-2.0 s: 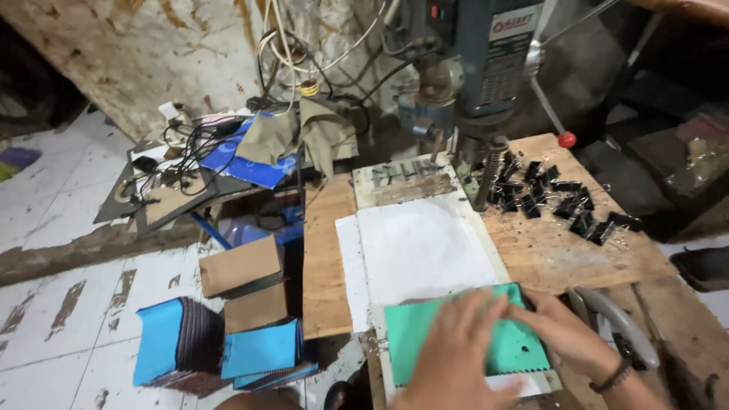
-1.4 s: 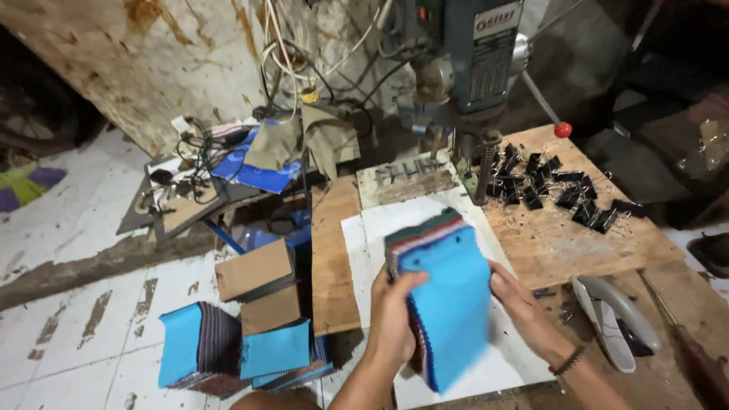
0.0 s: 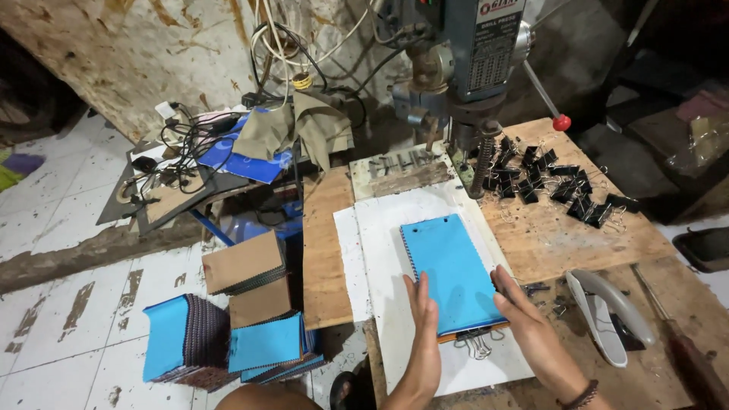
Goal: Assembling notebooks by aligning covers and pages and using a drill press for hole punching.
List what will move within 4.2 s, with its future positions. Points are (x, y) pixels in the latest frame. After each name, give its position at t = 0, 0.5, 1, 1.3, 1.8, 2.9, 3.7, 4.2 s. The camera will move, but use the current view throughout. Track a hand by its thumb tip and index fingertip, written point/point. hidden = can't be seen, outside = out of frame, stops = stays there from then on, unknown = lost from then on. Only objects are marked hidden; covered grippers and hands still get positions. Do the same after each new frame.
hole-punched swatch stack with blue top and green back: (451, 274) (463, 274) (466, 272) (466, 275) (457, 275) (458, 280) (339, 237) (325, 232)
black binder clip: (473, 335) (474, 336) (480, 334) (561, 345) (582, 332) hidden hidden hidden
left hand: (431, 299)/(419, 271) (470, 265)/(453, 238) (477, 270)/(457, 241) (457, 265)/(442, 239) (429, 304)/(429, 309) (450, 316)/(440, 310) (311, 268)/(320, 258) (308, 270)/(301, 246)
right hand: (495, 294)/(498, 265) (492, 332)/(488, 360) (482, 335)/(481, 364) (576, 360)/(549, 374) (483, 345)/(471, 313) (500, 300)/(504, 284) (351, 246)/(367, 261) (328, 262)/(338, 238)

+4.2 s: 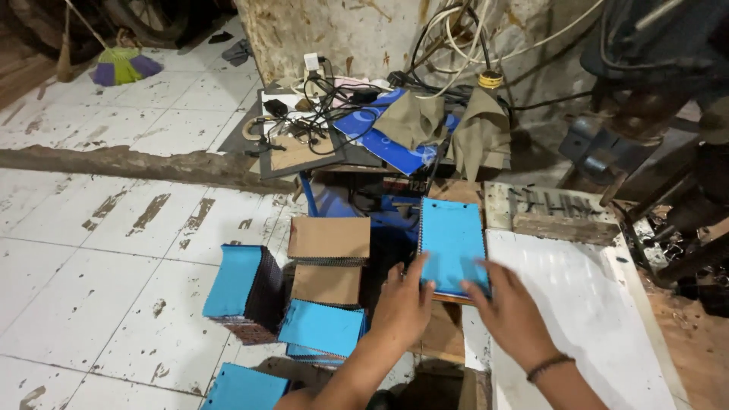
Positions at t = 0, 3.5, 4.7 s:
tan-topped swatch bundle: (329, 238) (323, 232) outside
left hand: (431, 283)/(426, 252) (315, 228)/(309, 224) outside
right hand: (465, 285)/(474, 261) (449, 353)/(444, 353) outside

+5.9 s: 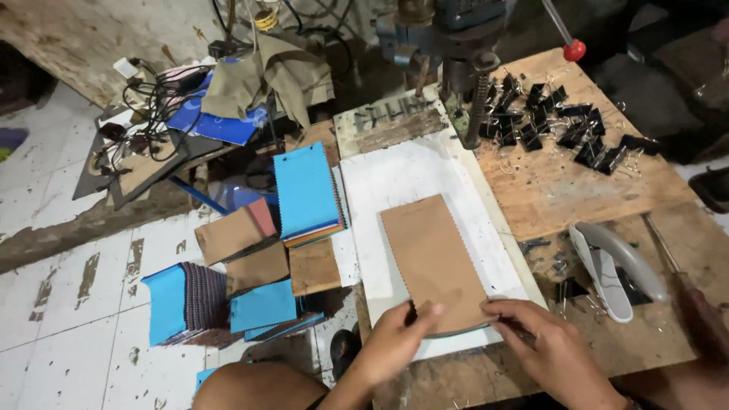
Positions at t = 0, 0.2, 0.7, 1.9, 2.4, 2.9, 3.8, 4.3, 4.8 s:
tan-topped swatch bundle: (434, 265) (436, 262) (426, 232) (425, 240) (426, 242) (423, 243) (424, 242) (436, 234) (426, 239)
left hand: (439, 303)/(444, 298) (436, 286)/(412, 288) (427, 260)/(399, 258) (422, 329)/(415, 294) (416, 322)/(415, 290) (415, 320)/(413, 289) (416, 315)/(419, 297) unknown
right hand: (500, 329)/(486, 307) (500, 331)/(488, 308) (478, 293)/(468, 274) (488, 296)/(474, 278) (487, 266)/(481, 269) (458, 264)/(474, 248) (473, 285)/(490, 274) (495, 273)/(500, 269) (480, 303)/(474, 279)

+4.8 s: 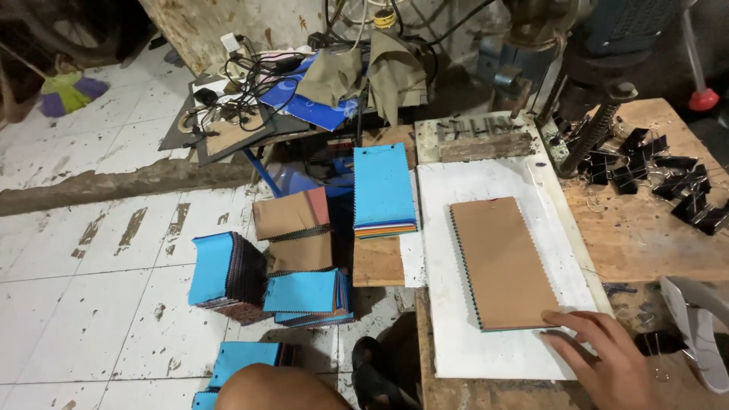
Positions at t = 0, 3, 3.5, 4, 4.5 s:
blue-topped swatch bundle without holes: (300, 292) (287, 255) (400, 346) (470, 342) (499, 253)
left hand: (530, 374)/(532, 371) (266, 257)/(260, 243) (364, 344)/(381, 301) (485, 323)/(484, 293) (492, 189)/(476, 183)
right hand: (549, 342)/(547, 316) (557, 333)/(545, 313) (447, 401)/(474, 301) (481, 366)/(501, 336) (508, 254)/(503, 251)

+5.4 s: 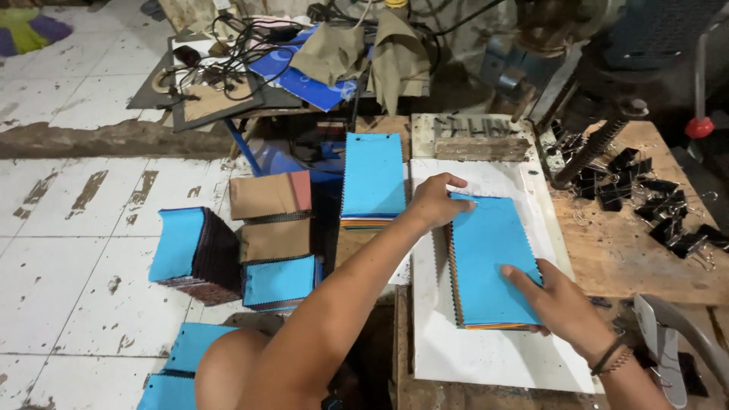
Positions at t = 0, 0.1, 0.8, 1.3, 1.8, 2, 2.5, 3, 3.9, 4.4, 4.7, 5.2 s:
left hand: (475, 203)/(464, 188) (473, 203)/(465, 190) (460, 200)/(464, 186) (462, 200)/(463, 187) (462, 196)/(461, 185) (460, 196)/(456, 179) (461, 197)/(450, 187) (470, 340)/(470, 312) (435, 218)/(440, 203) (445, 210)/(465, 213) (450, 208)/(466, 207) (448, 201)/(452, 196)
right hand: (503, 264)/(536, 260) (518, 262)/(528, 289) (488, 222)/(520, 232) (506, 244)/(527, 254) (516, 281)/(522, 305) (515, 281)/(527, 285) (523, 287)/(530, 290) (538, 306)/(544, 301) (485, 345)/(487, 318) (489, 343)/(487, 317) (496, 344)/(484, 318) (498, 342)/(484, 319)

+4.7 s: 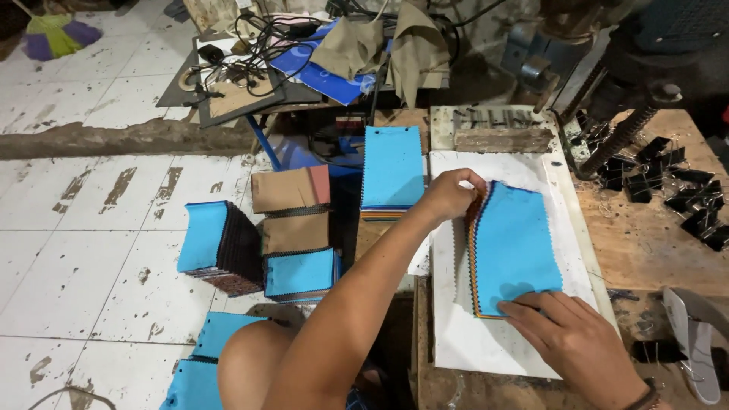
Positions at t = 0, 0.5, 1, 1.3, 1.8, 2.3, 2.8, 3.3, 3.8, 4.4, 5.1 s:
left hand: (468, 195)/(485, 194) (467, 189)/(471, 183) (472, 192)/(462, 183) (461, 201)/(462, 181) (468, 196)/(460, 182) (462, 191)/(460, 180) (473, 214)/(467, 192) (490, 225)/(463, 199) (517, 233)/(500, 205) (490, 326)/(500, 307) (495, 315)/(490, 299)
right hand: (515, 329)/(503, 303) (517, 326)/(503, 304) (503, 327)/(510, 309) (505, 326)/(509, 308) (509, 328)/(510, 308) (507, 324)/(508, 308) (562, 290)/(555, 268) (544, 208)/(548, 190) (542, 217)/(547, 192) (568, 342)/(553, 316) (564, 325)/(551, 302)

